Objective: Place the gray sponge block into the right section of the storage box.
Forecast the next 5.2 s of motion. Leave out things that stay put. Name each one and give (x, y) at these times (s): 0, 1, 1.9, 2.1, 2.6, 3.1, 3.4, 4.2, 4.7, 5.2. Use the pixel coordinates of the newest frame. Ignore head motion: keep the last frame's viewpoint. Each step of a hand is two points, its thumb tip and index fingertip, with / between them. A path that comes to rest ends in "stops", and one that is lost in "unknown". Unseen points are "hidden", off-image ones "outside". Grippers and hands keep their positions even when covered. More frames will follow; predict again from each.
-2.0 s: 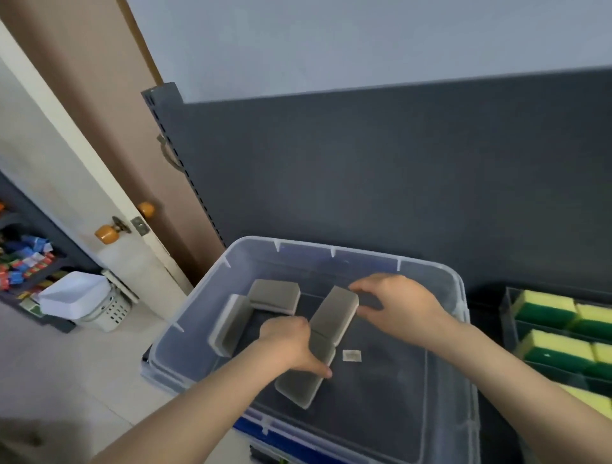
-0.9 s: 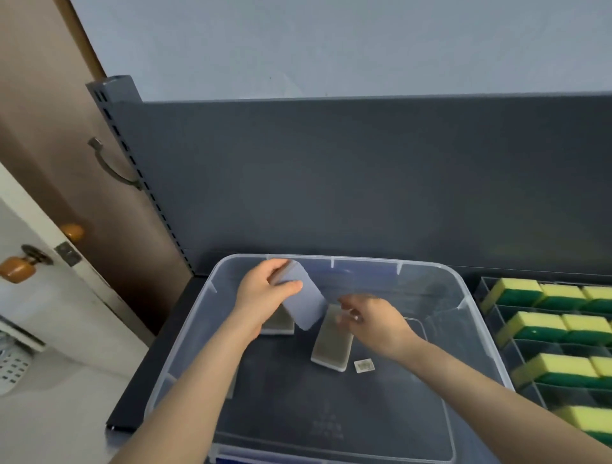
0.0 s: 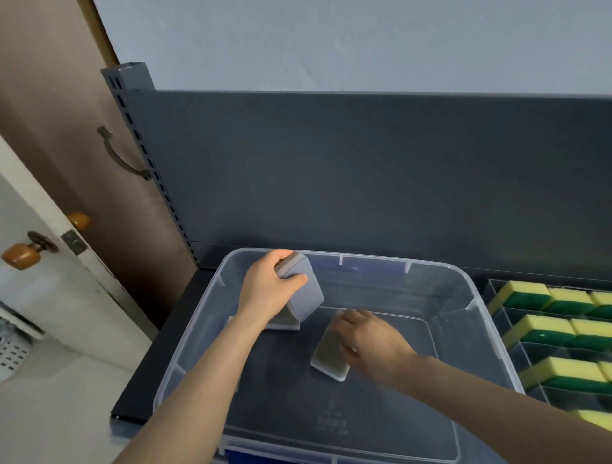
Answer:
gray sponge block: (301, 286) (307, 294) (422, 296) (515, 307) outside outside outside outside outside outside
gray sponge block: (332, 351) (374, 299) (500, 327) (594, 340) outside outside outside outside outside outside
left hand: (301, 275)/(296, 253) (310, 282)/(312, 259) (424, 291)/(446, 261) (507, 300)/(537, 264) outside outside outside outside outside outside
right hand: (344, 339)/(335, 327) (374, 299)/(370, 281) (510, 332)/(510, 293) outside outside outside outside outside outside outside

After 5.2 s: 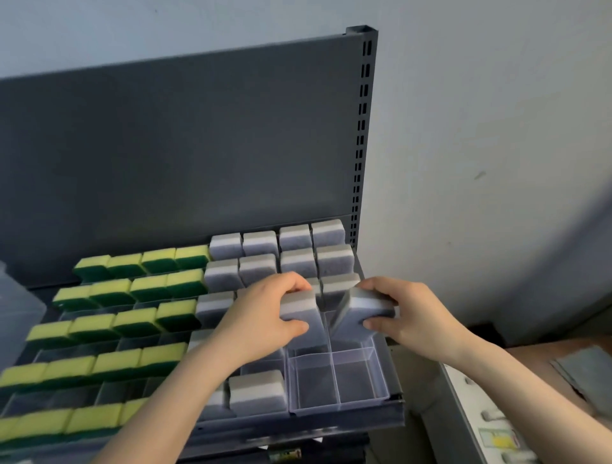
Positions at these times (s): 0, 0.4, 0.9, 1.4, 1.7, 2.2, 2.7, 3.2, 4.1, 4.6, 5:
gray sponge block: (304, 320) (310, 332) (313, 335) (311, 334) stops
gray sponge block: (361, 316) (355, 327) (348, 331) stops
left hand: (308, 321)/(313, 289) (314, 336)/(322, 304) (313, 336)/(325, 303) (317, 344)/(323, 294) (280, 309)/(276, 276) (79, 363)/(72, 331) outside outside outside outside outside
right hand: (365, 322)/(354, 287) (356, 332)/(339, 307) (350, 335)/(335, 315) (356, 340)/(337, 300) (328, 310)/(311, 272) (202, 321)/(190, 288) outside outside outside outside outside

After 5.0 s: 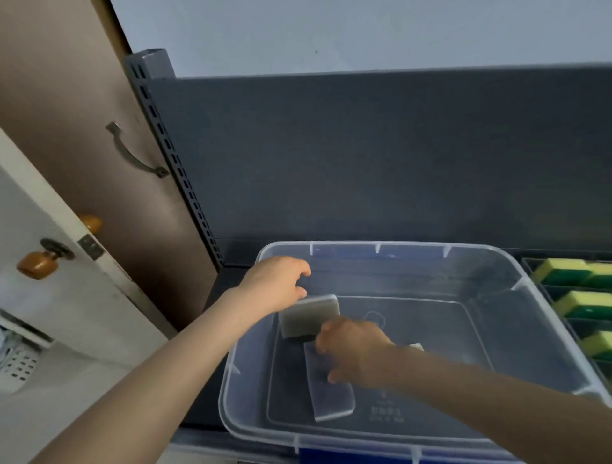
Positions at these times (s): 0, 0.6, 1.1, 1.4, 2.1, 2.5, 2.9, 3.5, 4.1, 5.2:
gray sponge block: (310, 317) (310, 326) (337, 347) (343, 326) (349, 326) (362, 298) (379, 295) outside outside outside
gray sponge block: (328, 383) (369, 382) (423, 339) (427, 338) (424, 327) (419, 314) (441, 308) outside outside outside
left hand: (304, 285)/(309, 266) (317, 308)/(320, 291) (322, 353)/(347, 322) (306, 299)/(327, 262) (352, 323)/(331, 299) (361, 295)/(364, 265) (374, 292)/(383, 266) outside outside outside
right hand: (325, 371)/(322, 343) (382, 376)/(386, 345) (427, 338)/(448, 314) (433, 334)/(447, 312) (431, 325)/(444, 310) (428, 315)/(435, 300) (449, 309)/(459, 292) outside outside outside

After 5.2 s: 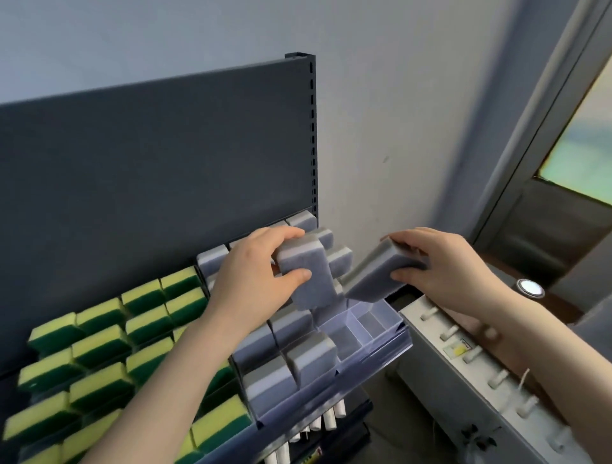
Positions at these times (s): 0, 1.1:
gray sponge block: (308, 272) (356, 311)
gray sponge block: (380, 272) (391, 297)
left hand: (306, 269)/(303, 229) (350, 305)/(340, 273)
right hand: (395, 270)/(382, 237) (400, 288)/(375, 270)

